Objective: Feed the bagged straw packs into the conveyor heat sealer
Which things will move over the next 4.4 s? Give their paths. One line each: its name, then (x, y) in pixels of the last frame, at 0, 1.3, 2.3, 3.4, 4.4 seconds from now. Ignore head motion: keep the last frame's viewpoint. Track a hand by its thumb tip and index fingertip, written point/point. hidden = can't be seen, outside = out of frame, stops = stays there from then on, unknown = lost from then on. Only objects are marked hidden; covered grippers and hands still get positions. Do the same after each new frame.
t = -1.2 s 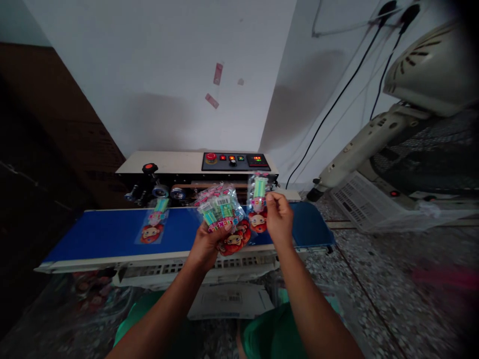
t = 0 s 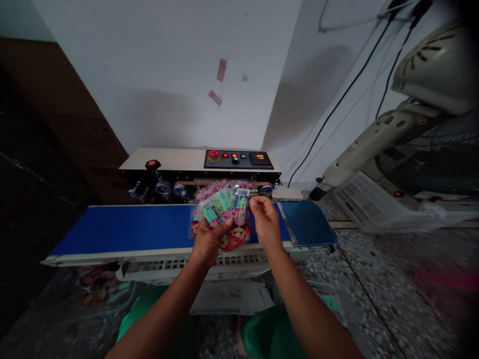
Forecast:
bagged straw pack with cartoon girl: (240, 212) hidden (84, 222) hidden hidden
bagged straw pack with cartoon girl: hidden (241, 212) (283, 206) (194, 219) hidden
right hand: (254, 201)/(251, 202) (248, 200)/(243, 201) (295, 197)/(289, 196) (289, 196)/(285, 197) (245, 204)/(239, 202)

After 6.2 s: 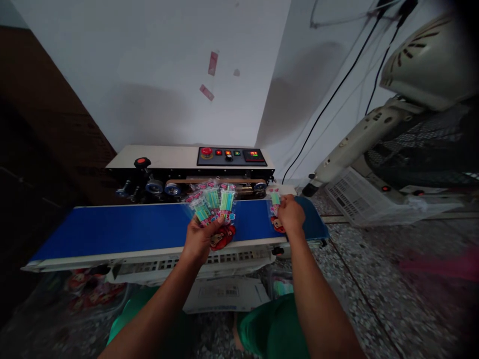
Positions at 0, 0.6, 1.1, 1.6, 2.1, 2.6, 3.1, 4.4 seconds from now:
first bunch of bagged straw packs: (213, 211) (208, 212) (213, 213) (211, 216) (211, 214) (216, 215) (209, 219) (216, 225)
bagged straw pack with cartoon girl: (276, 209) (221, 214) (153, 219) (153, 219) hidden hidden hidden hidden
bagged straw pack with cartoon girl: hidden (236, 205) (282, 211) (243, 222) (243, 222) (243, 222) hidden hidden
bagged straw pack with cartoon girl: hidden hidden hidden (224, 208) (261, 204) (263, 207) hidden hidden
bagged straw pack with cartoon girl: hidden hidden hidden hidden hidden hidden (261, 202) (172, 216)
right hand: (283, 200)/(282, 200) (248, 198)/(242, 199) (288, 198)/(288, 200) (240, 199)/(237, 199) (276, 192)/(269, 194) (269, 195)/(269, 198) (270, 194)/(262, 194) (285, 198)/(284, 200)

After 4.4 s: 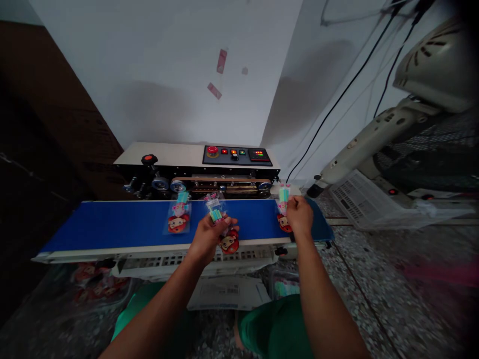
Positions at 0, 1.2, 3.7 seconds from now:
bagged straw pack with cartoon girl: (284, 208) (165, 214) hidden
left hand: (232, 219)/(227, 217) (229, 214)/(231, 207) (313, 314)/(305, 283)
right hand: (291, 198)/(289, 200) (284, 199)/(284, 202) (322, 316)/(317, 309)

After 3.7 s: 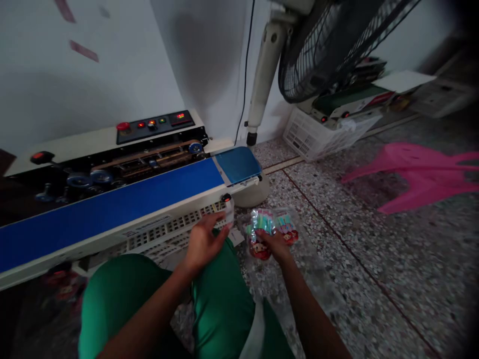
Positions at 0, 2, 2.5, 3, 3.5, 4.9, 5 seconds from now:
second bunch of bagged straw packs: (271, 232) hidden hidden (68, 245) (130, 182) (144, 186) (144, 186)
bagged straw pack with cartoon girl: hidden hidden hidden outside (160, 148) (35, 185) (35, 185)
bagged straw pack with cartoon girl: hidden hidden hidden hidden hidden (187, 154) (209, 155)

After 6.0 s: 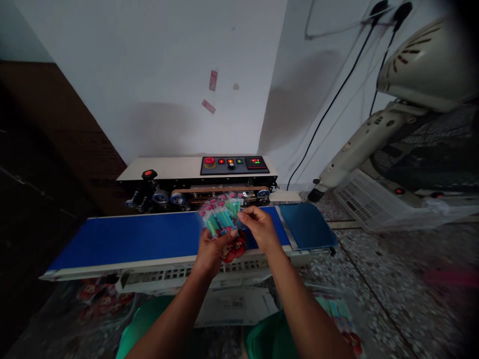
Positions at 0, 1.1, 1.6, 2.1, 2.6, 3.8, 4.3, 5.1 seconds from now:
second bunch of bagged straw packs: (221, 226) (224, 228) (217, 227) (224, 228) (219, 228) (206, 224) (174, 223) (161, 250)
bagged straw pack with cartoon girl: (235, 221) (259, 218) (207, 222) (140, 229) (140, 229) hidden hidden hidden
bagged straw pack with cartoon girl: hidden hidden (278, 205) (264, 214) hidden hidden hidden hidden
bagged straw pack with cartoon girl: hidden hidden hidden hidden (236, 223) (237, 223) (222, 228) (189, 242)
left hand: (239, 230)/(234, 226) (236, 232)/(230, 227) (232, 229)/(226, 226) (237, 233)/(228, 228) (235, 228)/(230, 221) (216, 224)/(210, 221) (176, 226)/(171, 222) (172, 253)/(174, 243)
right hand: (240, 214)/(240, 216) (263, 201)/(261, 200) (285, 199)/(280, 201) (272, 205)/(272, 202) (236, 219)/(237, 220) (259, 207)/(258, 210) (252, 208)/(251, 212) (199, 236)/(196, 239)

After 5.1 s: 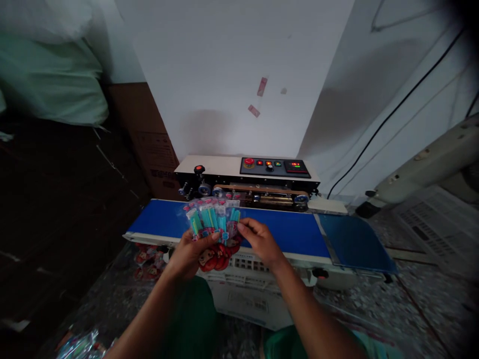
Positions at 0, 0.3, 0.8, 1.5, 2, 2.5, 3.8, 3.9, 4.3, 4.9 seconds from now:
second bunch of bagged straw packs: (210, 230) (191, 229) (229, 275) (247, 242) (234, 236) (237, 238) (244, 238) (244, 238) (239, 233) (232, 229)
bagged straw pack with cartoon girl: (234, 227) (243, 229) (255, 249) (267, 215) (268, 224) (266, 243) (274, 249) (274, 249) (270, 246) (326, 216)
left hand: (219, 234)/(219, 227) (205, 234)/(203, 232) (214, 255)/(229, 257) (250, 253)/(248, 249) (248, 244)/(246, 245) (248, 247)/(246, 242) (255, 246)/(254, 242) (255, 246)/(254, 243) (250, 239)/(251, 232) (245, 237)/(247, 240)
right hand: (240, 225)/(236, 227) (250, 225)/(247, 231) (257, 236)/(259, 245) (273, 224)/(264, 220) (278, 222)/(270, 224) (260, 238)/(254, 234) (259, 248)/(254, 248) (260, 248)/(253, 248) (265, 250)/(256, 243) (323, 219)/(321, 215)

